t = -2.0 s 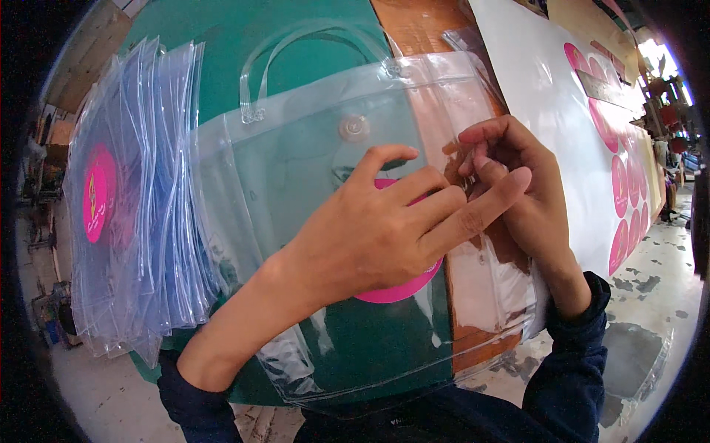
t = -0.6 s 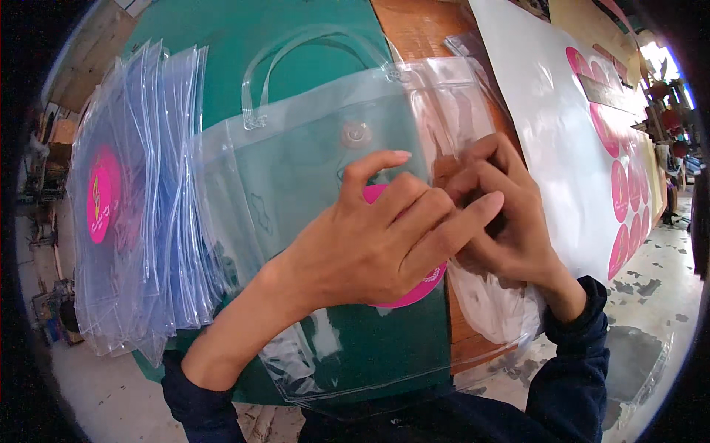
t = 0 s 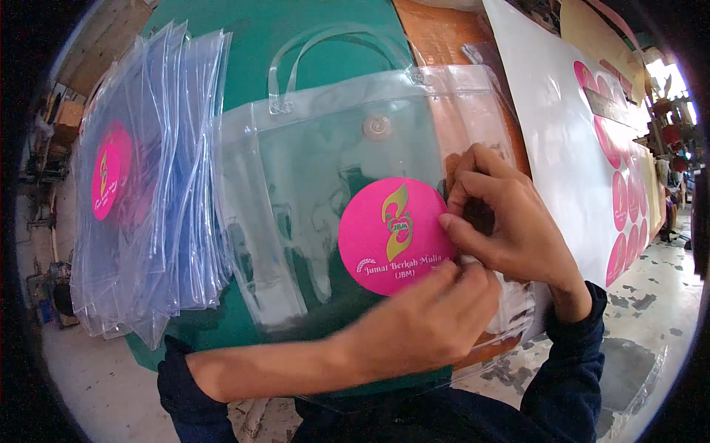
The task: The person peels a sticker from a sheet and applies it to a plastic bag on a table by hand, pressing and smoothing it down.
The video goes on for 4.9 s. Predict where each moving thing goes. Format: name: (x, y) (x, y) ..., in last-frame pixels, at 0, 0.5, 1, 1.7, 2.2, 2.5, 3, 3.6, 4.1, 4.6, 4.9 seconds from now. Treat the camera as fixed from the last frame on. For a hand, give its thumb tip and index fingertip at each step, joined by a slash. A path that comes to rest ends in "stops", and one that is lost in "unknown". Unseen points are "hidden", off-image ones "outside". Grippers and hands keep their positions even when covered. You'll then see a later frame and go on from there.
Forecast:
round pink logo sticker: (398, 236) (400, 238) (399, 238) (398, 239) (397, 238) (405, 239) (407, 238) (389, 225) (404, 232) stops
clear plastic tote bag with handles: (383, 219) (386, 221) (382, 221) (381, 222) (380, 220) (388, 221) (394, 222) (406, 222) (391, 220) stops
left hand: (463, 304)/(480, 273) (484, 332)/(497, 269) (482, 331)/(492, 274) (480, 331)/(488, 277) (482, 330)/(484, 280) (482, 329)/(487, 276) (490, 332)/(502, 274) (522, 266)/(516, 231) (433, 138)/(407, 93) (434, 138)/(409, 93) (425, 126)/(403, 93)
right hand: (449, 219)/(466, 207) (452, 211)/(466, 211) (449, 212)/(466, 216) (441, 214)/(457, 220) (437, 214)/(455, 219) (455, 220)/(474, 217) (467, 221)/(481, 216) (455, 208)/(472, 204) (438, 193)/(461, 200) (443, 195)/(460, 207) (446, 194)/(462, 210)

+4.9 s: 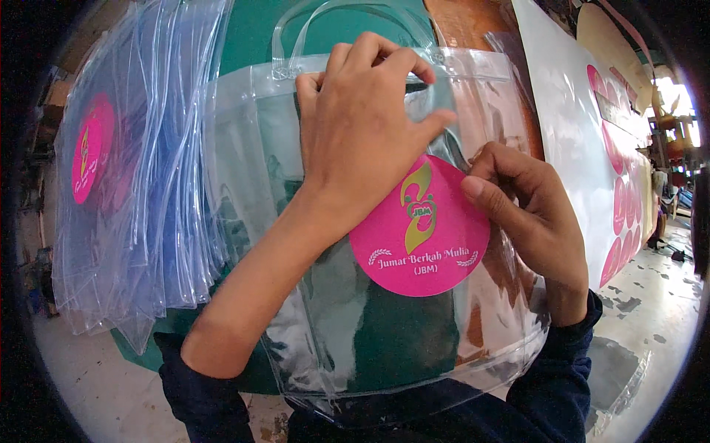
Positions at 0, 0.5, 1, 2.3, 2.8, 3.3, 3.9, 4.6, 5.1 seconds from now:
round pink logo sticker: (419, 226) (420, 232) (419, 237) (426, 240) (427, 242) (432, 241) (415, 234) stops
clear plastic tote bag with handles: (401, 210) (398, 211) (404, 218) (411, 222) (412, 223) (414, 221) (398, 212) stops
left hand: (443, 111)/(422, 74) (482, 342)/(496, 295) (479, 362)/(499, 299) (481, 362)/(501, 303) (478, 362)/(497, 307) (483, 351)/(501, 300) (371, 290)/(418, 259) (372, 306)/(441, 264) (377, 310)/(442, 299)
right hand: (466, 185)/(478, 202) (472, 220)/(485, 218) (471, 253)/(489, 250) (474, 245)/(502, 273) (476, 250)/(507, 277) (492, 247)/(512, 270) (480, 240)/(491, 256) (473, 242)/(489, 259) (474, 238)/(490, 257)

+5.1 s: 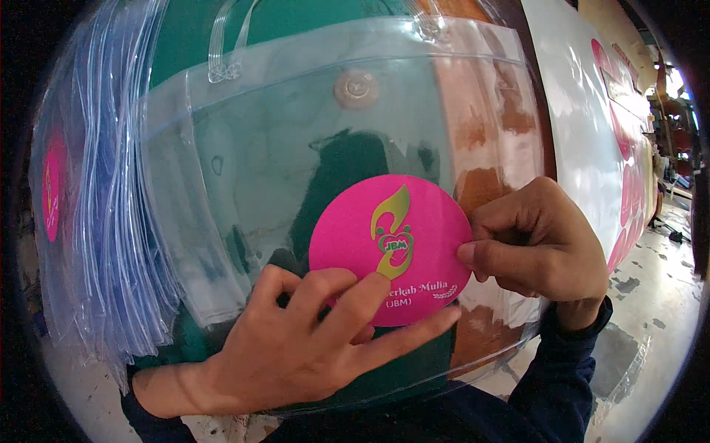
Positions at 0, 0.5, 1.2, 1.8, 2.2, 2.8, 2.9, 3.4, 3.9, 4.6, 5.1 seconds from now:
left hand: (355, 330)/(427, 316) (352, 335)/(419, 317) (356, 330)/(425, 238) (366, 329)/(440, 293) (362, 329)/(436, 294) (360, 333)/(440, 298) (357, 337)/(435, 277) (358, 305)/(404, 191) (357, 283)/(404, 205) (363, 270)/(414, 191) (348, 278)/(404, 194)
right hand: (463, 250)/(482, 272) (460, 252)/(479, 272) (461, 253)/(479, 271) (458, 250)/(479, 273) (456, 253)/(476, 276) (464, 254)/(482, 272) (467, 254)/(483, 274) (469, 255)/(487, 267) (467, 253)/(474, 261) (469, 252)/(477, 261) (478, 260)/(477, 270)

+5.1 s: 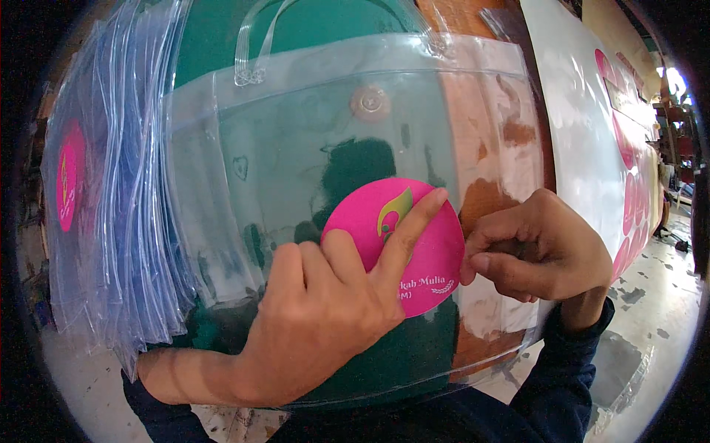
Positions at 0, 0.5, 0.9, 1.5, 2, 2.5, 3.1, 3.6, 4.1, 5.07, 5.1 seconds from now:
left hand: (357, 279)/(412, 200) (377, 282)/(433, 203) (378, 292)/(441, 231) (379, 296)/(426, 234) (374, 304)/(413, 222) (381, 302)/(429, 232) (386, 303)/(429, 277) (386, 302)/(438, 260) (369, 313)/(437, 274) (393, 303)/(455, 290) (393, 304)/(454, 292)
right hand: (480, 263)/(480, 274) (473, 260)/(473, 275) (476, 263)/(482, 279) (474, 265)/(474, 280) (460, 268)/(483, 276) (463, 267)/(489, 275) (472, 258)/(490, 282) (476, 255)/(488, 280) (475, 245)/(487, 282) (471, 238)/(499, 276) (472, 238)/(499, 276)

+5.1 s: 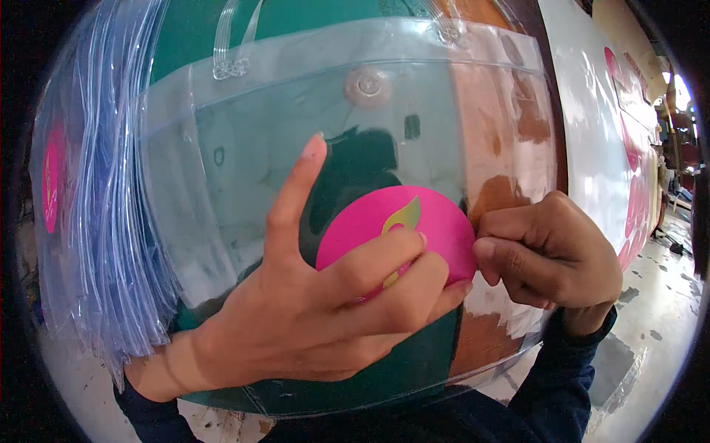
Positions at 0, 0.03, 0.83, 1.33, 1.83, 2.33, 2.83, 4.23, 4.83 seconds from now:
round pink logo sticker: (397, 258) (399, 257) (400, 256) (397, 258) (397, 260) (397, 259) (394, 291) stops
left hand: (391, 306)/(459, 295) (390, 307)/(457, 297) (396, 331)/(441, 327) (381, 318)/(447, 272) (380, 331)/(452, 257) (369, 330)/(442, 263) (383, 330)/(469, 260) (389, 312)/(426, 226) (356, 413)/(411, 365)
right hand: (479, 242)/(506, 282) (480, 241)/(506, 283) (477, 237)/(497, 280) (482, 234)/(497, 282) (481, 234)/(496, 283) (482, 234)/(494, 282) (511, 187)/(521, 253) (501, 200)/(509, 250) (457, 250)/(488, 118)

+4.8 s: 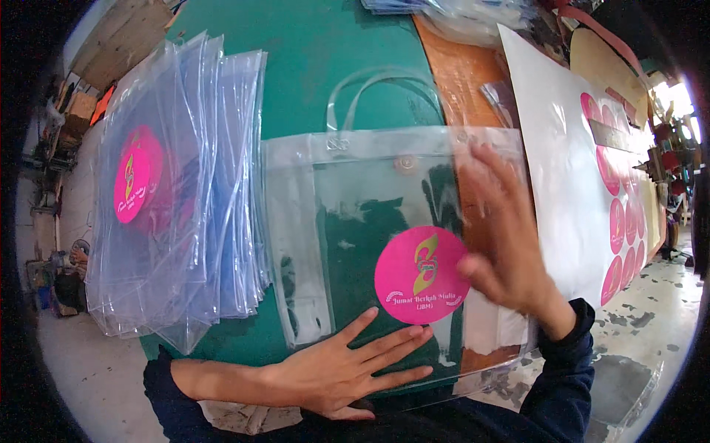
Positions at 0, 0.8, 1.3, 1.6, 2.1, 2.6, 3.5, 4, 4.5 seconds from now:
left hand: (381, 411)/(431, 362) (382, 402)/(422, 377) (378, 405)/(416, 373) (367, 404)/(404, 372) (201, 409)/(175, 364) (280, 386)/(250, 339) (259, 362)/(261, 340) (260, 365)/(263, 344) (293, 422)/(281, 393)
right hand: (458, 253)/(472, 176) (410, 364)/(393, 267) (398, 389)/(374, 307) (478, 401)/(448, 381) (615, 334)/(579, 336) (541, 276)/(554, 262) unknown

